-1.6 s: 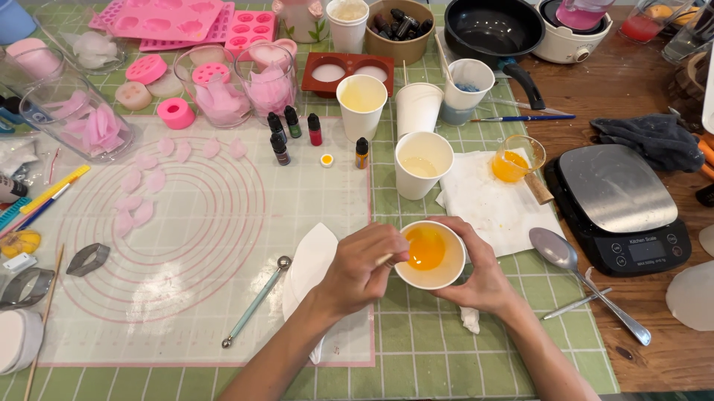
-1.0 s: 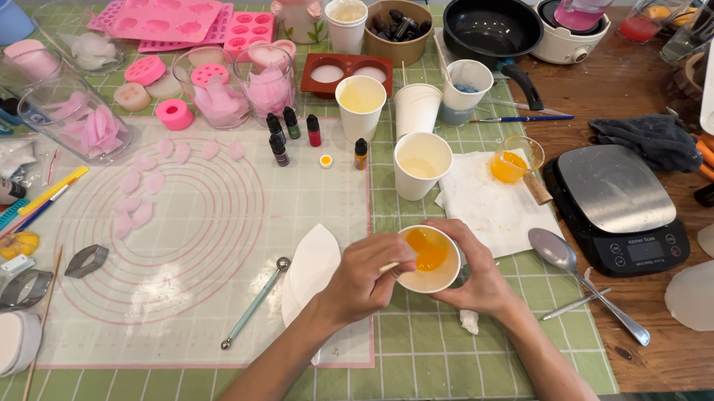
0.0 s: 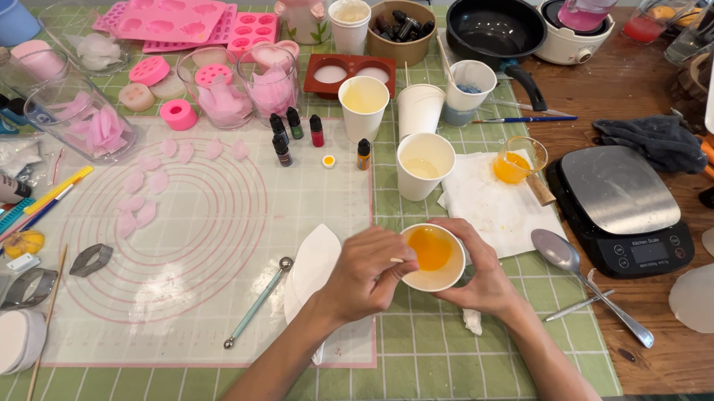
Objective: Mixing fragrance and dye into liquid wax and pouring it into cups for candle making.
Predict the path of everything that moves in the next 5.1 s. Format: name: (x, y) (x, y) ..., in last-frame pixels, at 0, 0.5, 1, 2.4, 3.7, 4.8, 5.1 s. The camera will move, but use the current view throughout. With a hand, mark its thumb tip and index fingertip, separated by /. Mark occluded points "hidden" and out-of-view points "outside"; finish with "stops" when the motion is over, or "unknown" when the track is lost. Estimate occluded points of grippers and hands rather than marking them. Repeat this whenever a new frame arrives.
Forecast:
left hand: (412, 264)/(407, 264) (412, 264)/(410, 261) (405, 257)/(406, 255) (420, 272)/(416, 270) (405, 255)/(403, 253) (399, 255)/(396, 256) (411, 264)/(407, 261)

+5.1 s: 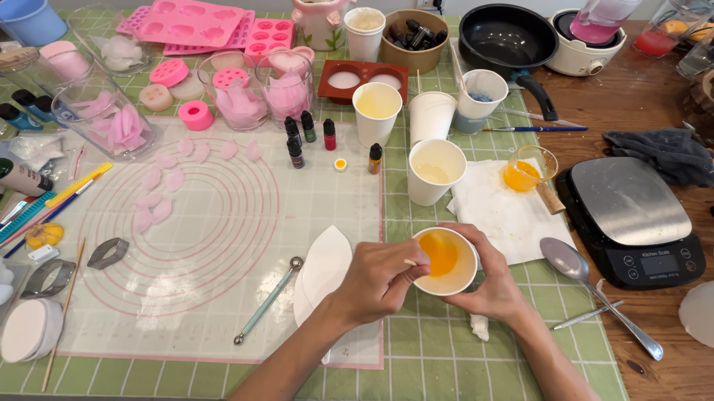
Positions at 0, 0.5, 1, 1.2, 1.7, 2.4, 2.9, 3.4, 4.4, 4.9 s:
paper cup of orange wax: (443, 262) (452, 258) (451, 256) (448, 258) (445, 258) (449, 247) (456, 253) (494, 234) (470, 190) (437, 180)
wooden stirring stick: (415, 263) (399, 277) (390, 262) (386, 262) (401, 265) (405, 262) (343, 73) (351, 75) stops
paper cup of clear wax: (435, 170) (435, 170) (435, 170) (435, 170) (435, 170) (435, 170) (435, 170) (435, 170) (435, 267) (429, 263)
left hand: (423, 268)/(419, 265) (416, 271)/(410, 271) (406, 257)/(400, 259) (402, 259)/(394, 261) (416, 261)/(410, 264) (412, 263)/(414, 270) (326, 54)/(337, 59) (402, 138)/(364, 104) (448, 310)/(440, 208) (315, 138)/(306, 117)
right hand: (437, 289)/(448, 228) (440, 284)/(463, 229) (443, 289)/(462, 225) (443, 288)/(458, 225) (441, 290)/(457, 227) (439, 277)/(461, 219) (448, 284)/(459, 215) (475, 260)/(505, 199) (451, 215)/(491, 162) (427, 201)/(457, 152)

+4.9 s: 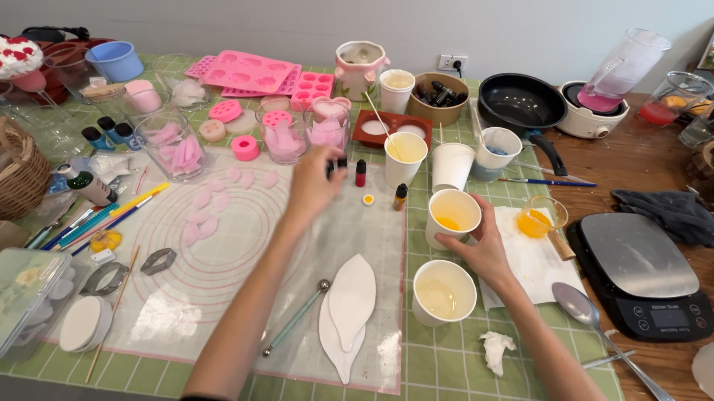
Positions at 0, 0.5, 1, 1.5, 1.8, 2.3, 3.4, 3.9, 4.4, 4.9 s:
blue dye dropper bottle: (331, 169) (319, 167) (404, 281) (439, 338) (431, 348) (440, 363) (529, 342) (518, 256) (515, 257) (521, 253)
black cap of blue dye bottle: (331, 163) (314, 154) (407, 249) (456, 328) (450, 341) (461, 355) (621, 297) (565, 308) (558, 308) (564, 303)
left hand: (346, 174)/(339, 155) (317, 158)/(313, 153) (404, 253)/(413, 211) (448, 354)/(451, 331) (436, 361)/(437, 335) (435, 365)/(449, 365) (542, 362)/(542, 339) (530, 254)/(518, 260) (530, 258)/(511, 266) (526, 245)/(522, 256)
right hand: (441, 237)/(469, 196) (507, 242)/(544, 188) (442, 240)/(431, 210) (473, 315)/(460, 304) (451, 336)/(450, 320) (493, 358)/(467, 313) (634, 295)/(603, 282) (574, 306)/(555, 301) (568, 306)/(548, 301) (571, 308)/(557, 295)

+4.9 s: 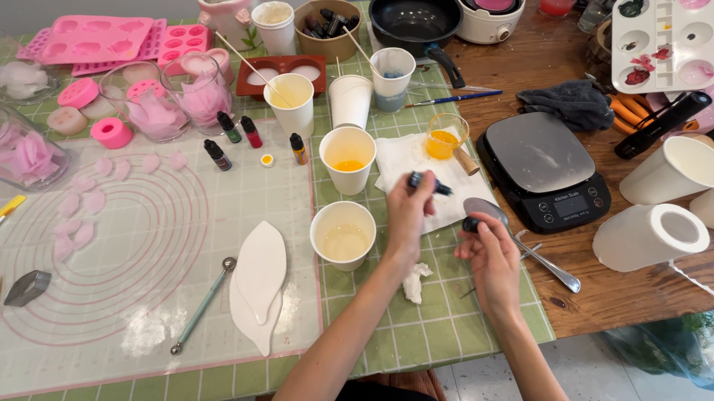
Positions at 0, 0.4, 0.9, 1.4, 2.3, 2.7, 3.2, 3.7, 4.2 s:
blue dye dropper bottle: (426, 184) (442, 244) (376, 309) (368, 311) (300, 322) (201, 135) (205, 134) stops
black cap of blue dye bottle: (471, 225) (483, 253) (403, 311) (398, 311) (316, 324) (193, 124) (196, 123) (200, 123) (204, 122)
green dye dropper bottle: (231, 130) (231, 130) (231, 130) (231, 130) (231, 130) (231, 130) (238, 135) (223, 131) (337, 336)
black cap of green dye bottle: (224, 118) (224, 118) (224, 118) (224, 118) (224, 118) (224, 118) (231, 121) (192, 117) hidden
left hand: (431, 174)/(431, 186) (444, 238)/(452, 239) (381, 308)/(390, 304) (373, 306)/(382, 305) (312, 335)/(318, 316) (210, 137)/(203, 125) (239, 126)/(229, 116) (201, 129)/(203, 104) (345, 320)/(349, 277)
right hand: (483, 227)/(471, 217) (495, 264)/(485, 244) (417, 318)/(407, 298) (439, 317)/(410, 285) (363, 336)/(360, 357) (378, 324)/(379, 337) (385, 323)/(389, 331) (403, 307)/(406, 315) (359, 283)/(376, 296)

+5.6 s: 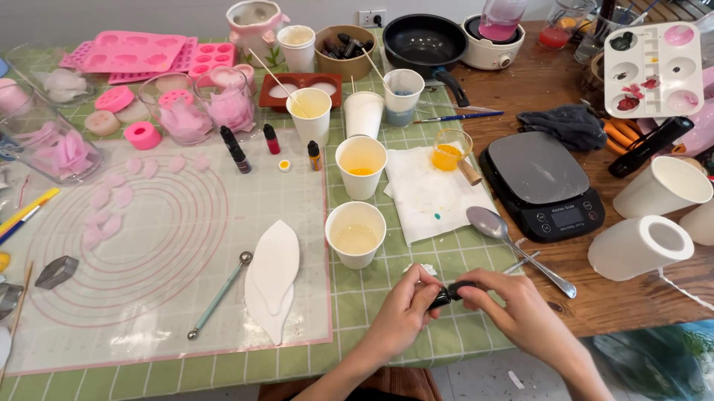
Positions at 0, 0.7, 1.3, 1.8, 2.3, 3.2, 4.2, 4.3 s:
green dye dropper bottle: (437, 300) (437, 188) (428, 186) (435, 178) (443, 256) (461, 226) (475, 188) (468, 192)
black cap of green dye bottle: (456, 290) (461, 246) (452, 248) (446, 248) hidden hidden hidden hidden
left hand: (435, 286)/(437, 292) (449, 184)/(446, 190) (441, 183)/(429, 194) (439, 174)/(442, 187) (434, 250)/(446, 246) (441, 218)/(457, 219) (440, 199)/(466, 194) (437, 203)/(463, 203)
right hand: (462, 295)/(462, 287) (460, 258)/(456, 243) (450, 260)/(447, 246) (443, 260)/(443, 245) (459, 262)/(455, 236) (561, 200)/(564, 164) (636, 177)/(613, 150) (626, 173)/(613, 150)

